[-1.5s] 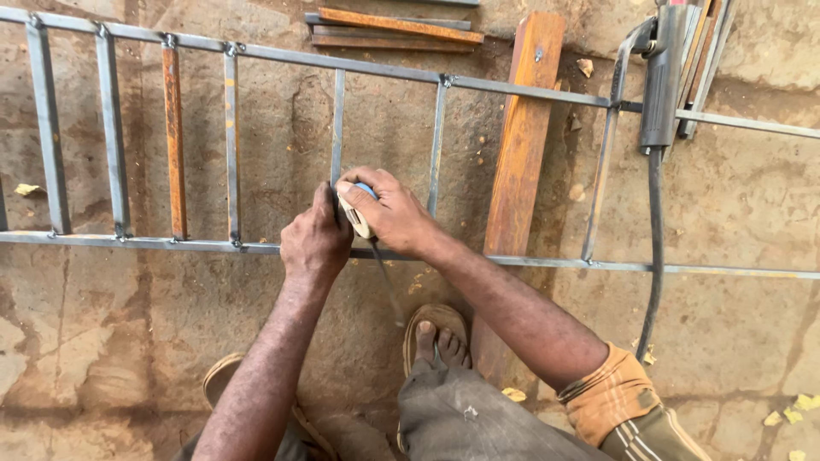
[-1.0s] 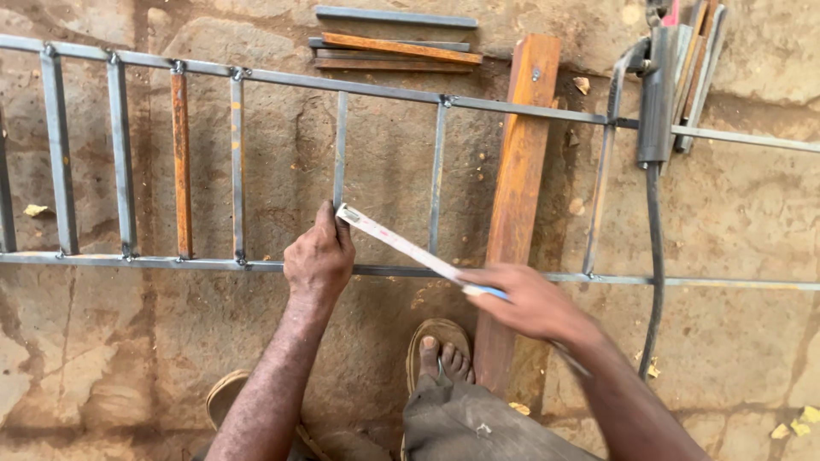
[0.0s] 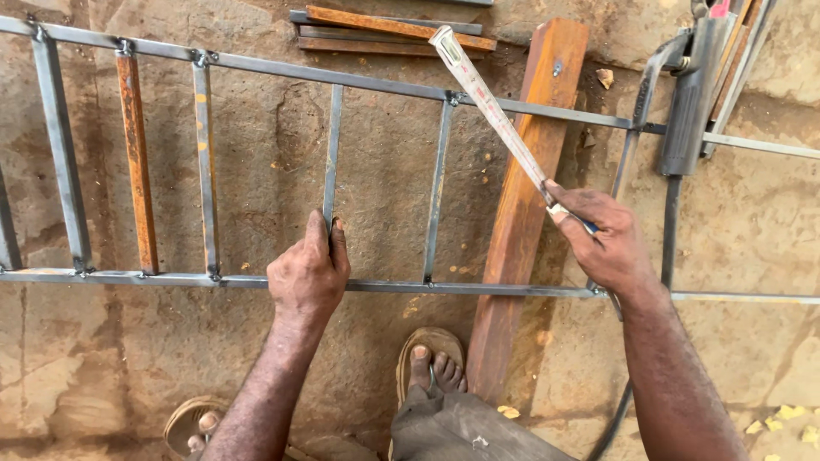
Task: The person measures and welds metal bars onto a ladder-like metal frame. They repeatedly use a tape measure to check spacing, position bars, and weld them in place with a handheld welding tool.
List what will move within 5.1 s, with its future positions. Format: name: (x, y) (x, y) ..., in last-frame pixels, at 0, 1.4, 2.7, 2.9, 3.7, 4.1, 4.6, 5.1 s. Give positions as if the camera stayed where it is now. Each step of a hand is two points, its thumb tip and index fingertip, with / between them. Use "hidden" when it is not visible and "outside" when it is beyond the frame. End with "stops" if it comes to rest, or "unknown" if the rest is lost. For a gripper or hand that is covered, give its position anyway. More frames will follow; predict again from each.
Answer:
blue and white tape measure: (577, 222) (559, 140) (454, 128) stops
right hand: (559, 216)/(550, 196) (550, 146)/(528, 134) (445, 142)/(429, 130) (438, 130)/(419, 120) stops

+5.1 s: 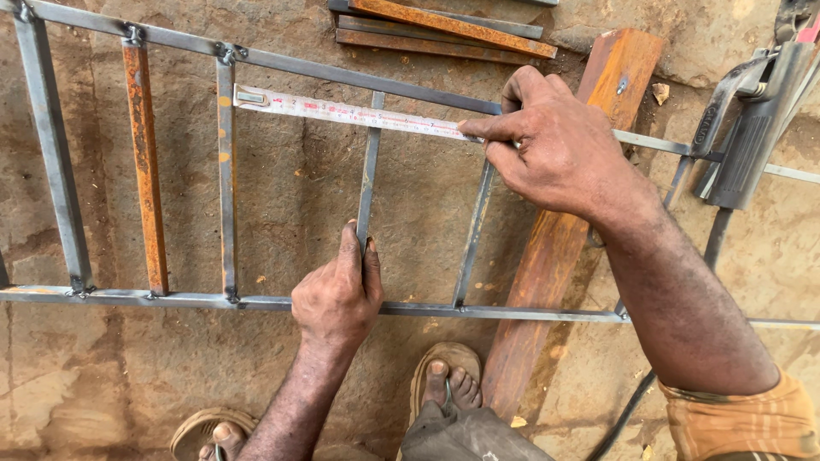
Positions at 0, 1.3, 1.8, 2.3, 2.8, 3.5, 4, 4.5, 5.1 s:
blue and white tape measure: (507, 136) (626, 175) (616, 164) (621, 176) (472, 247) (471, 243) (472, 243) (472, 243) (578, 264)
thin grey metal rung bar: (365, 195) (360, 196) (347, 191) (346, 196) (361, 187) (362, 187) (362, 187) (360, 185) (354, 180)
left hand: (371, 249)/(347, 221) (369, 242)/(343, 218) (360, 243)/(335, 219) (363, 246)/(339, 225) (368, 242)/(354, 243) (368, 242)/(354, 247) (368, 240)/(355, 243) (366, 240)/(352, 235) (363, 233)/(339, 217)
right hand: (496, 142)/(467, 128) (612, 185)/(586, 164) (604, 171)/(575, 154) (593, 184)/(565, 169) (462, 263)/(442, 241) (459, 261)/(438, 237) (460, 259)/(439, 238) (457, 257)/(440, 236) (573, 281)/(547, 258)

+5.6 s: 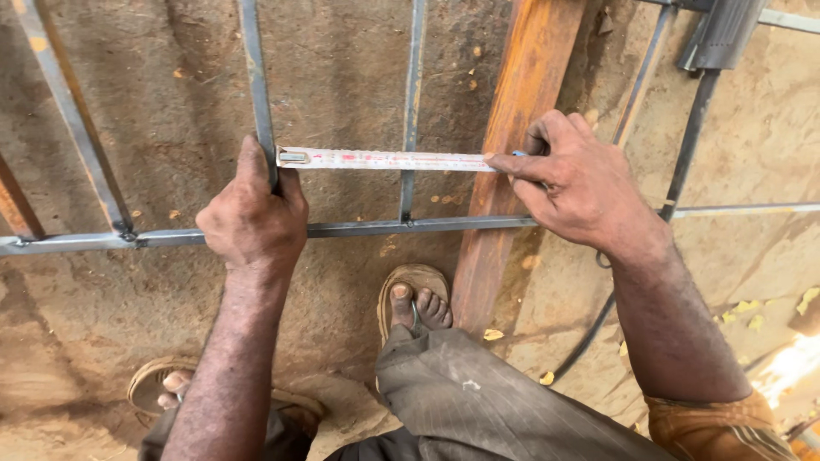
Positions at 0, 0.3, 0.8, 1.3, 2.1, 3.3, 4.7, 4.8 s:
blue and white tape measure: (528, 163) (526, 163) (417, 313) (325, 331) stops
welding electrode holder with cable: (728, 28) (728, 28) (728, 28) (728, 28) (728, 28) (374, 84) (362, 64) (364, 63)
thin grey metal rung bar: (260, 96) (259, 98) (264, 94) (263, 90) (265, 85) (257, 74) (255, 64) (253, 64)
left hand: (277, 162)/(247, 134) (276, 164)/(247, 136) (282, 157)/(251, 133) (283, 153)/(252, 130) (282, 148)/(249, 127) (273, 133)/(246, 115) (265, 124)/(248, 115) (266, 124)/(246, 113)
right hand: (518, 180)/(495, 160) (517, 181)/(494, 162) (412, 332)/(401, 302) (302, 50)/(297, 28) outside/(342, 7) (352, 184)/(407, 27) (342, 182)/(395, 16) (344, 181)/(397, 19)

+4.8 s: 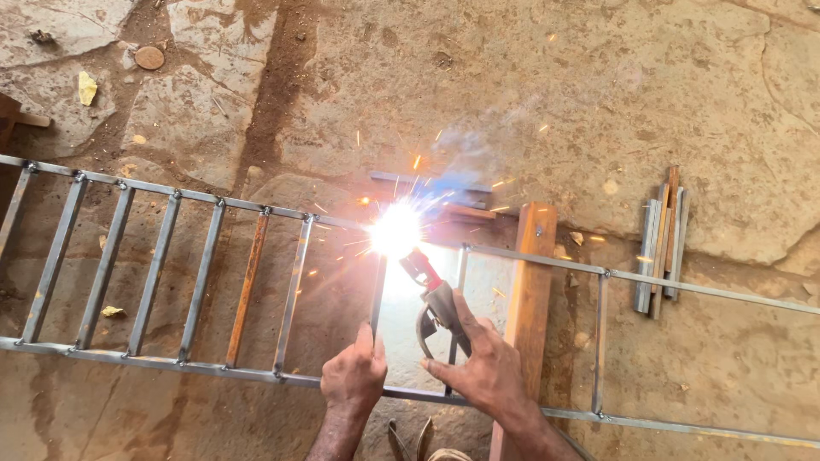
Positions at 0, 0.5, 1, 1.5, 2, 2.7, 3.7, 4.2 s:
blue and white tape measure: outside outside outside outside outside outside (530, 395) (533, 395)
welding electrode holder with cable: (443, 305) (445, 306) (610, 241) (608, 286) stops
thin grey metal rung bar: (378, 305) (378, 306) (375, 313) (373, 308) (370, 311) (382, 333) (382, 333) hidden
left hand: (379, 337)/(368, 330) (380, 336)/(369, 333) (377, 341)/(363, 329) (376, 347)/(362, 333) (376, 345)/(363, 339) outside (361, 324)/(344, 294) unknown
right hand: (425, 371)/(460, 286) (427, 369)/(459, 283) (559, 253)/(634, 231) (521, 341)/(524, 330) outside outside/(423, 442) (534, 412)/(511, 390) (525, 404)/(506, 389)

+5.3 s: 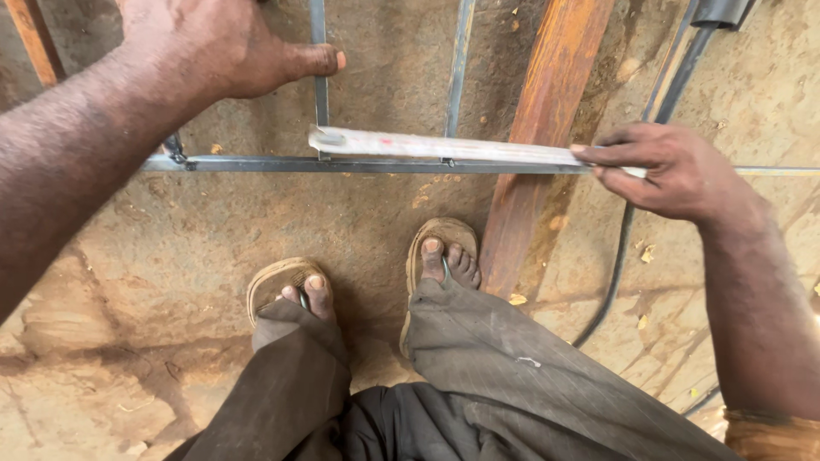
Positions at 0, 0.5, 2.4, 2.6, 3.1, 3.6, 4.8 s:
blue and white tape measure: (628, 164) (627, 159) (351, 285) stops
welding electrode holder with cable: (721, 13) hidden hidden (689, 10) (459, 288) (438, 268) (434, 255)
thin grey metal rung bar: (319, 61) (310, 59) (316, 55) (319, 47) (318, 46) (328, 44) (335, 10)
left hand: (327, 71)/outside (319, 71)/(254, 8) (327, 71)/(250, 30) (330, 68)/(259, 35) (332, 68)/(261, 17) (339, 71)/outside (317, 53)/outside
right hand: (600, 172)/(579, 158) (605, 169)/(580, 146) outside outside (452, 344)/(473, 245) (429, 324)/(443, 245) (422, 315)/(435, 238)

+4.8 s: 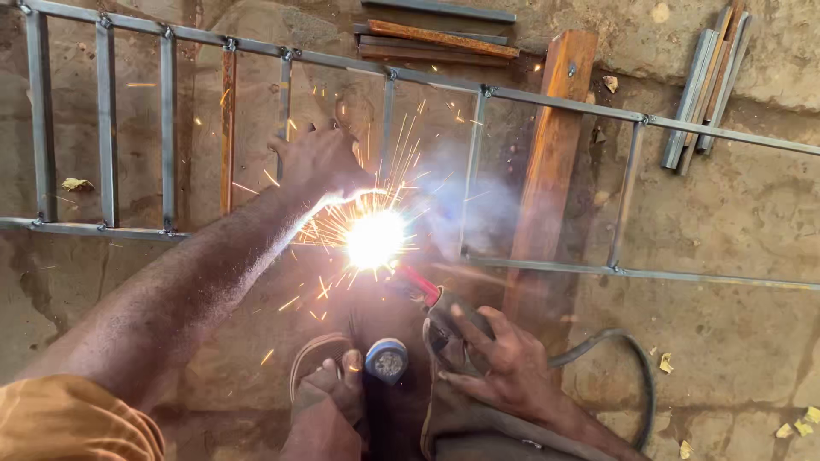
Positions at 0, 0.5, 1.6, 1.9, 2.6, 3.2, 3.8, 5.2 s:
blue and white tape measure: (386, 361) (386, 361) (386, 361) (386, 361) (387, 363) (393, 350) (385, 352) (375, 317)
welding electrode holder with cable: (455, 320) (570, 282) (654, 53) (677, 72) (677, 92) stops
grey square metal bar: (438, 9) (438, 9) (438, 9) (438, 9) (427, 23) outside outside (330, 260)
left hand: (371, 185)/(349, 155) (390, 188)/(358, 160) (379, 193)/(339, 160) (384, 185)/(339, 156) (406, 31)/(414, 24) (310, 66)/(289, 18) (36, 337)/(16, 329) (335, 273)/(347, 275)
right hand: (449, 381)/(456, 309) (564, 327)/(568, 270) (635, 77)/(659, 73) (660, 50)/(673, 58) (406, 374)/(382, 351) (406, 374)/(384, 330) (394, 370)/(364, 328) (360, 348)/(361, 267)

